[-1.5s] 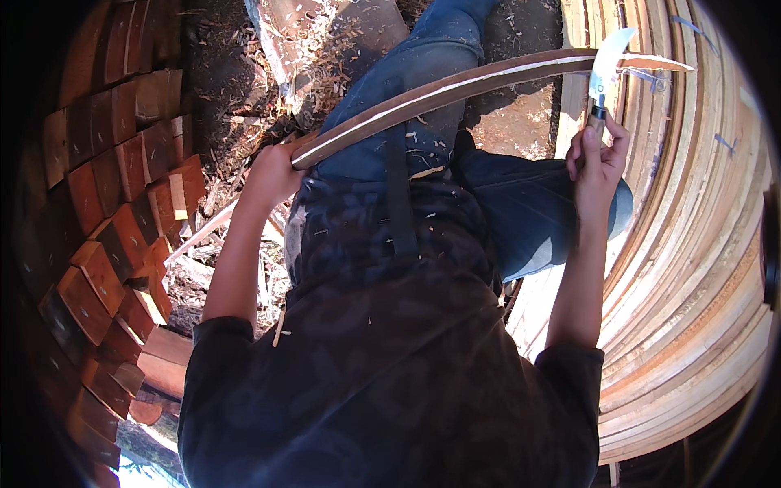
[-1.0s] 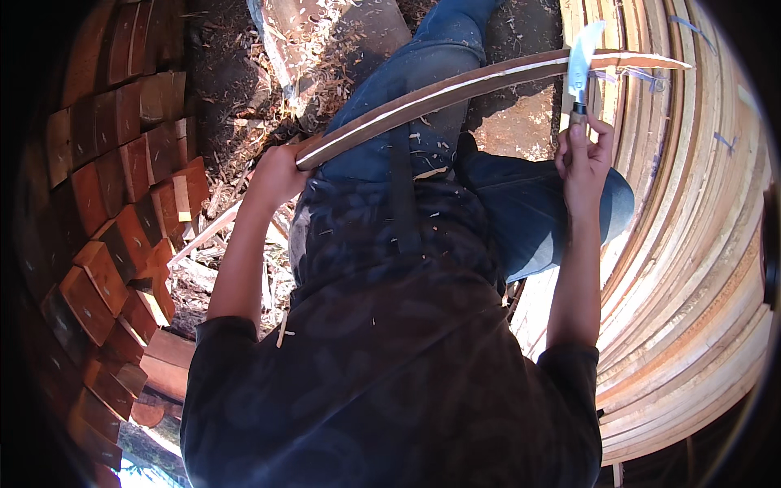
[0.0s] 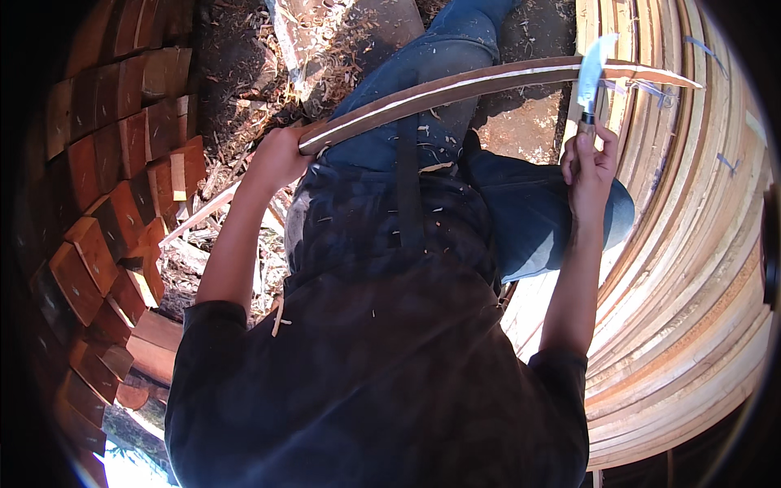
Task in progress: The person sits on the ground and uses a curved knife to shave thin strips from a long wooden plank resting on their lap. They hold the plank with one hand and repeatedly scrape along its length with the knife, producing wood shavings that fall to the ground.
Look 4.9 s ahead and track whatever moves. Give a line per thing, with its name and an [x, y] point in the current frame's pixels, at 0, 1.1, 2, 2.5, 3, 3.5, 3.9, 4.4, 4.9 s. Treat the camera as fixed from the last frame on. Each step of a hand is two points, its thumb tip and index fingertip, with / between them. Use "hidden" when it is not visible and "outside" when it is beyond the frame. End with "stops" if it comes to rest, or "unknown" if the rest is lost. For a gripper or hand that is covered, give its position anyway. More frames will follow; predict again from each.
curved knife: [588, 91] [522, 99] [574, 104] [494, 112] [582, 104] [502, 109] [508, 103] [570, 90] [573, 96]
right hand: [568, 141]/[569, 120] [532, 151]/[537, 127] [562, 153]/[573, 133] [532, 158]/[522, 141] [572, 152]/[581, 130] [533, 160]/[525, 143] [526, 157]/[529, 135] [563, 141]/[570, 121] [568, 146]/[572, 127]

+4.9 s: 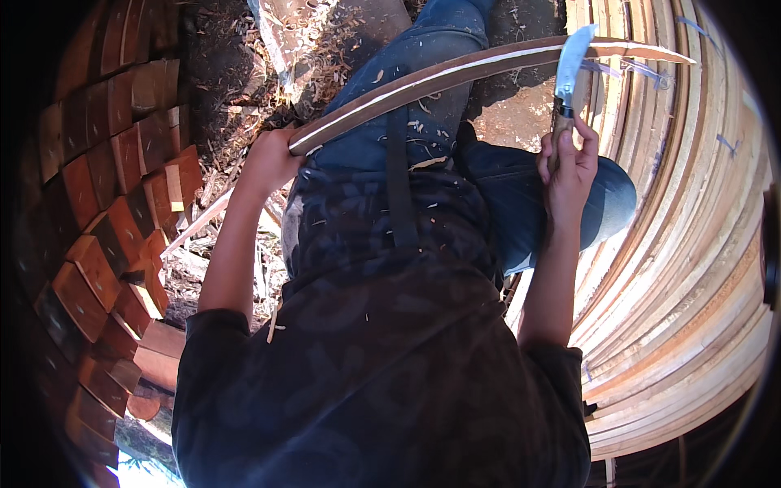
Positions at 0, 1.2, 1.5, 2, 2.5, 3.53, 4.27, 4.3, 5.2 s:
long wooden plank: [409, 88] [413, 85] [416, 93] [418, 90] [433, 86] [492, 68] [543, 85] [547, 90] [566, 73]
curved knife: [566, 81] [605, 79] [581, 79] [594, 82] [517, 88] [633, 150] [651, 172] [655, 175] [659, 113]
left hand: [297, 158]/[306, 137] [343, 143]/[319, 146] [340, 144]/[317, 145] [342, 145]/[324, 133] [340, 148]/[324, 136] [315, 174]/[296, 155] [348, 202]/[320, 165] [355, 204]/[320, 171] [424, 142]/[409, 112]
right hand: [564, 131]/[568, 112] [589, 132]/[599, 109] [578, 126]/[580, 108] [580, 130]/[589, 108] [526, 146]/[532, 121] [588, 190]/[602, 171] [619, 216]/[626, 210] [623, 219]/[631, 214] [655, 158]/[660, 172]

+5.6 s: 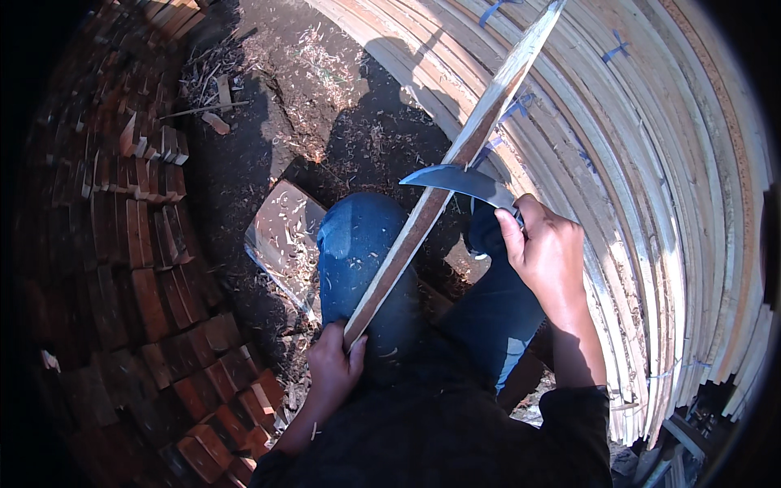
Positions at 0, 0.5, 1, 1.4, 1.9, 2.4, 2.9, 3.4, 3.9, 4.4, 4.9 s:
long wooden plank: [430, 207] [425, 197] [401, 180] [412, 181] [411, 176] [406, 182] [401, 170] [402, 166] [407, 170] [414, 181] [406, 175]
curved knife: [473, 184] [505, 131] [468, 124] [474, 128] [470, 111] [456, 151] [493, 88] [479, 123] [503, 90] [479, 98] [473, 114]
left hand: [363, 338]/[349, 327] [359, 337]/[344, 327] [350, 334]/[336, 324] [356, 332]/[342, 320] [356, 332]/[341, 323] [356, 330]/[342, 322] [357, 320]/[344, 314] [356, 323]/[342, 313] [359, 325]/[346, 320] stops
right hand: [498, 211]/[524, 219] [527, 162]/[558, 177] [493, 147]/[528, 155] [496, 162]/[529, 172] [495, 141]/[525, 157] [479, 169]/[512, 174] [509, 114]/[543, 133] [500, 140]/[534, 154] [522, 119]/[546, 134] [472, 130]/[452, 164] [486, 144]/[508, 167]

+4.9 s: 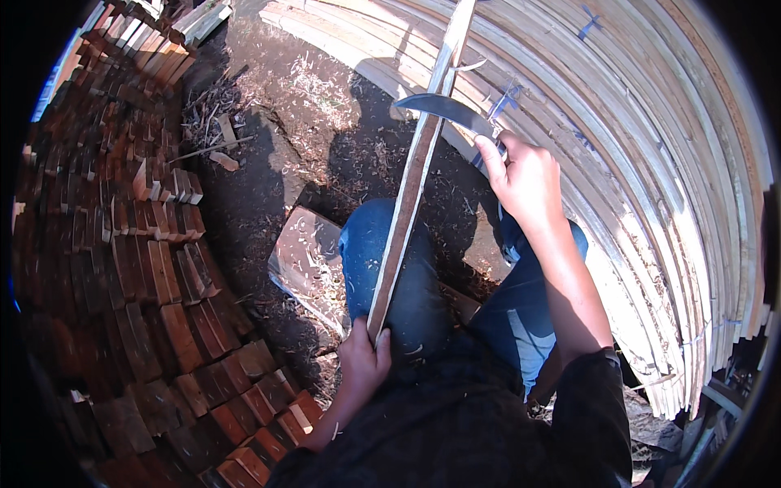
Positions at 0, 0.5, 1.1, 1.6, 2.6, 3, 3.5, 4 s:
curved knife: [461, 115] [517, 29] [459, 178] [434, 197] [532, 130] [448, 166] [449, 160] [429, 193]
right hand: [477, 141]/[503, 158] [514, 75]/[537, 90] [468, 201]/[486, 224] [456, 219]/[477, 229] [548, 151]/[561, 174] [467, 191]/[495, 200] [465, 171]/[498, 178] [450, 211]/[484, 207]

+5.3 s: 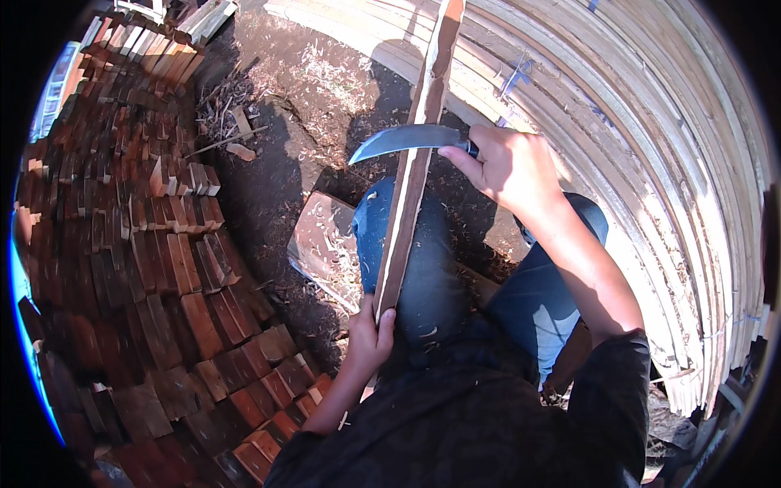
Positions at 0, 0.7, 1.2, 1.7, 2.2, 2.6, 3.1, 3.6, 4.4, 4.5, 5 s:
long wooden plank: [414, 171] [413, 166] [424, 173] [428, 179] [436, 173] [443, 175] [425, 195] [432, 188] [442, 197] [444, 196] [437, 191]
curved knife: [422, 137] [501, 122] [468, 156] [470, 143] [484, 130] [517, 61] [429, 171] [593, 82] [491, 136] [496, 135] [490, 96]
left hand: [391, 309]/[385, 307] [391, 311]/[384, 309] [395, 315]/[387, 306] [398, 313]/[390, 304] [401, 313]/[390, 303] [402, 319]/[389, 308] [389, 335]/[380, 336] [396, 341]/[395, 343] [402, 333]/[403, 336] [401, 331]/[401, 339] [399, 328]/[398, 341]
right hand: [448, 149]/[485, 146] [509, 149]/[516, 179] [483, 179]/[517, 190] [487, 157]/[533, 159] [500, 150]/[546, 158] [532, 82]/[574, 101] [451, 184]/[504, 180] [604, 103]/[620, 123] [504, 150]/[551, 152] [510, 154]/[553, 163] [503, 120]/[544, 134]

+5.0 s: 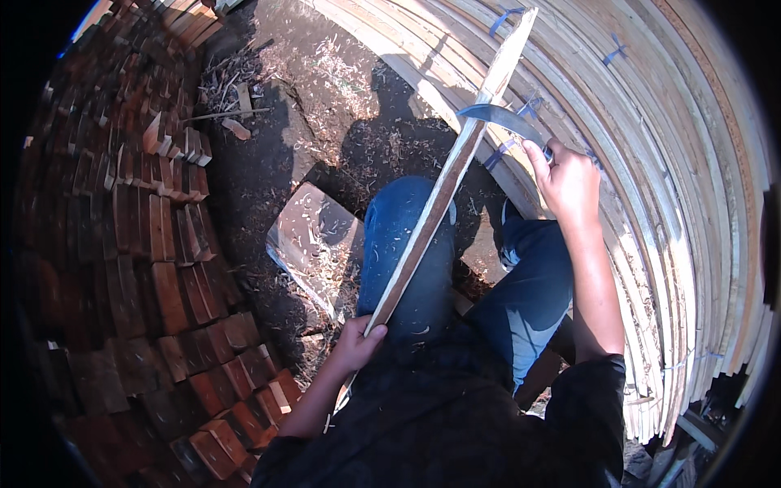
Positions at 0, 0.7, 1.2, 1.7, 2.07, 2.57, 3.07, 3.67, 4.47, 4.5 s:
curved knife: [512, 123] [419, 280] [493, 204] [469, 229] [450, 248] [443, 255] [448, 241] [464, 208] [604, 120] [596, 120]
left hand: [385, 325]/[380, 339] [379, 324]/[375, 341] [383, 328]/[382, 339] [401, 334]/[387, 335] [414, 316]/[402, 324] [410, 316]/[397, 327] [410, 314]/[395, 327] stops
right hand: [521, 145]/[550, 164] [426, 295]/[446, 301] [494, 245]/[489, 238] [481, 259]/[474, 248] [465, 266]/[479, 264] [450, 269]/[482, 271] [458, 252]/[488, 248] [469, 219]/[501, 220] [591, 136]/[595, 157] [596, 137]/[598, 158]

